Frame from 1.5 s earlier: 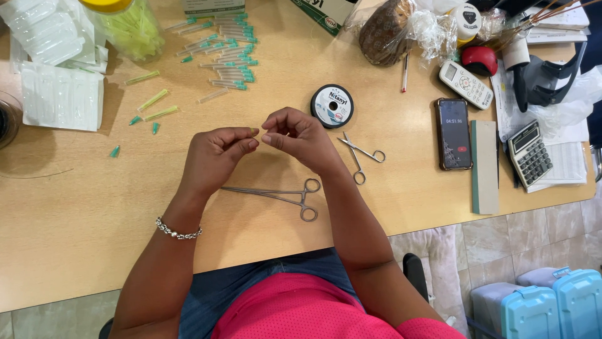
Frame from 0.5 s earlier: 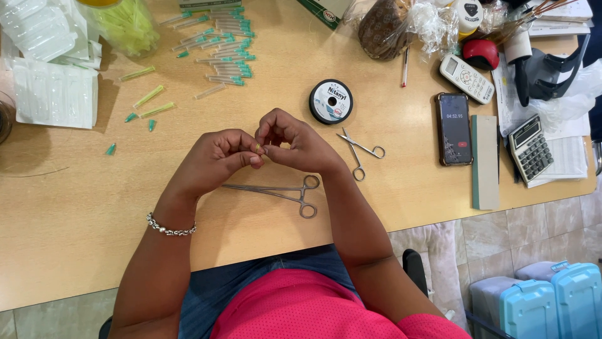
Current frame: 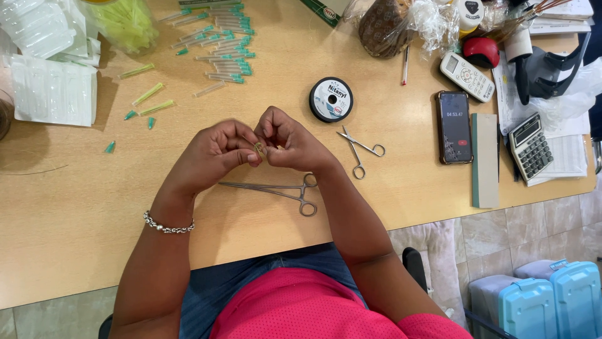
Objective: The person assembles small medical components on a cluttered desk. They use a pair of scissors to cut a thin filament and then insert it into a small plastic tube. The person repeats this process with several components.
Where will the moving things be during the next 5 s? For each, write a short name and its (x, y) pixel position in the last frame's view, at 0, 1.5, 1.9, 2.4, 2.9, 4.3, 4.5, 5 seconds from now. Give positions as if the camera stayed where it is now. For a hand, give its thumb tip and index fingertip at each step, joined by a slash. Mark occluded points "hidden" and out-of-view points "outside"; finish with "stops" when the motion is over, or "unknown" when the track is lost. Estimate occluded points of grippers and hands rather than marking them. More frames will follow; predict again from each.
yellow-hub needle with filament: (260, 148) (252, 133) (247, 134) (252, 131) stops
left hand: (259, 158)/(257, 142) (246, 138)/(237, 113) (246, 139)/(239, 116) (255, 136)/(251, 126) (249, 137)/(251, 140) stops
right hand: (263, 153)/(266, 135) (257, 133)/(257, 129) (251, 140)/(247, 133) (256, 129)/(255, 130) (256, 130)/(255, 132) (256, 137)/(258, 111) (247, 159)/(248, 103) (252, 142)/(241, 123)

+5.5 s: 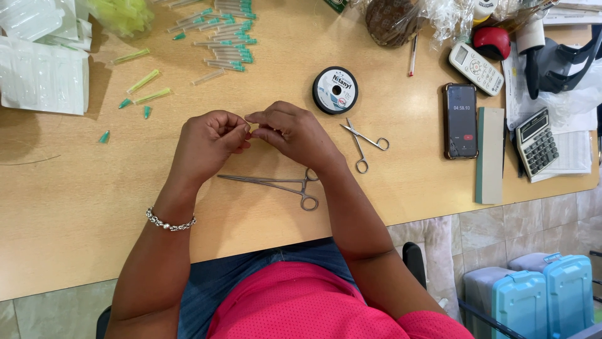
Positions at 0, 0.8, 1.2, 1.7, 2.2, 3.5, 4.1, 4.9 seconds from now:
yellow-hub needle with filament: (250, 127) (250, 126) (248, 127) (253, 119) (265, 107) (264, 106) (264, 104) (260, 103)
clear plastic needle cap: (208, 76) (208, 76) (208, 76) (208, 76) (215, 80) (255, 106) (257, 105) (252, 108)
left hand: (249, 129)/(247, 134) (247, 129)/(246, 133) (246, 131)/(246, 133) (228, 104)/(224, 105) (210, 84)/(212, 77) (246, 105)/(256, 101) (248, 107)/(259, 101) (244, 112)/(259, 102)
right hand: (251, 133)/(249, 120) (251, 134)/(247, 120) (253, 129)/(248, 124) (260, 116)/(255, 114) (269, 106)/(266, 106) (273, 103)/(269, 103) (272, 105)/(268, 102) (275, 104)/(274, 84)

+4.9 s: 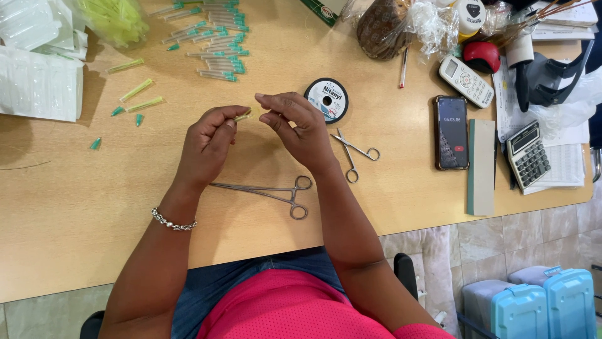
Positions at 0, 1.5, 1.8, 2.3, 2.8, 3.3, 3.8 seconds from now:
yellow-hub needle with filament: (246, 114) (251, 123) (247, 120) (210, 105) (174, 90) (137, 75) (137, 75)
clear plastic needle cap: (238, 119) (245, 127) (242, 126) (202, 111) (162, 96) (122, 81) (122, 81)
capped green-hub needle: (219, 75) (219, 75) (219, 75) (219, 75) (219, 75) (224, 78) (235, 98)
left hand: (230, 122)/(246, 113) (244, 129)/(254, 127) (243, 130)/(251, 125) (170, 90)/(172, 82) (165, 68)/(158, 66) (220, 87)/(215, 83) (232, 105)/(233, 98)
right hand: (261, 116)/(259, 96) (251, 125)/(257, 112) (249, 123)/(251, 113) (247, 121)/(239, 113) (254, 117)/(247, 114) (263, 112)/(256, 108) (257, 114)/(254, 104)

